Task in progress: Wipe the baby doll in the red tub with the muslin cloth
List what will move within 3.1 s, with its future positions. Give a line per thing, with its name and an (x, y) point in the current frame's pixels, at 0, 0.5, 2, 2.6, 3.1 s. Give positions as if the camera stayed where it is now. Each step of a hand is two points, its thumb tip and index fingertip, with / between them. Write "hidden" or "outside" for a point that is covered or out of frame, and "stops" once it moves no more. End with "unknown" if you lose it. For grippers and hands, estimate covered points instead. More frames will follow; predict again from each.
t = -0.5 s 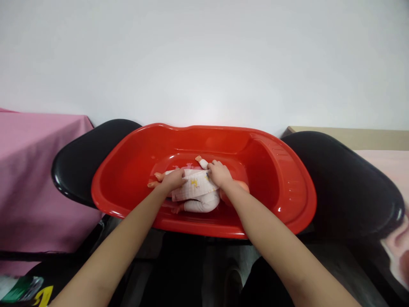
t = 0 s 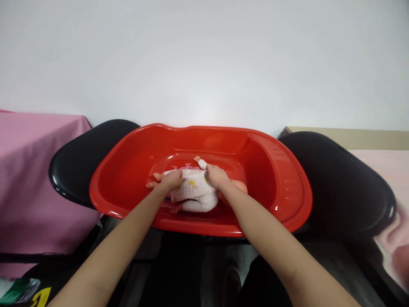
white patterned muslin cloth: (192, 184) (192, 185) (194, 173) stops
right hand: (207, 170)/(205, 170) (210, 170)/(209, 171) (196, 165)/(199, 167) (190, 172)/(193, 163) (198, 164)/(195, 162)

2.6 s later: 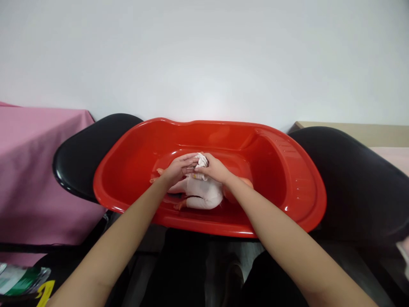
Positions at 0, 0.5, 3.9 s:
left hand: (195, 160)/(198, 155) (195, 161)/(192, 154) (201, 165)/(199, 165)
right hand: (194, 168)/(198, 159) (202, 160)/(199, 158) (199, 167)/(201, 165)

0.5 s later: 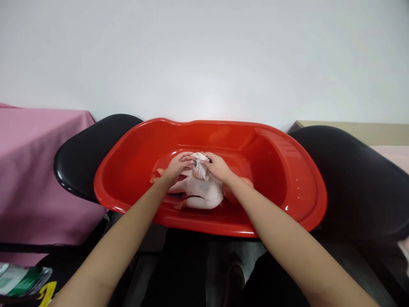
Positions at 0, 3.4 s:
left hand: (195, 161)/(193, 154) (202, 164)/(199, 165)

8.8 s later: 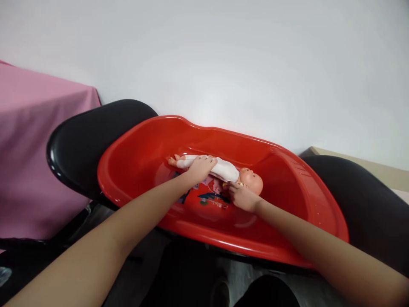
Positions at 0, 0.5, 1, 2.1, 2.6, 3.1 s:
white patterned muslin cloth: (229, 186) (205, 187) (219, 184) (214, 179) (202, 195) (224, 189)
right hand: (234, 199)/(226, 204) (206, 199)/(203, 202) (219, 193)/(210, 189) (213, 176)/(221, 184) (199, 193)/(196, 194) (227, 193)/(221, 194)

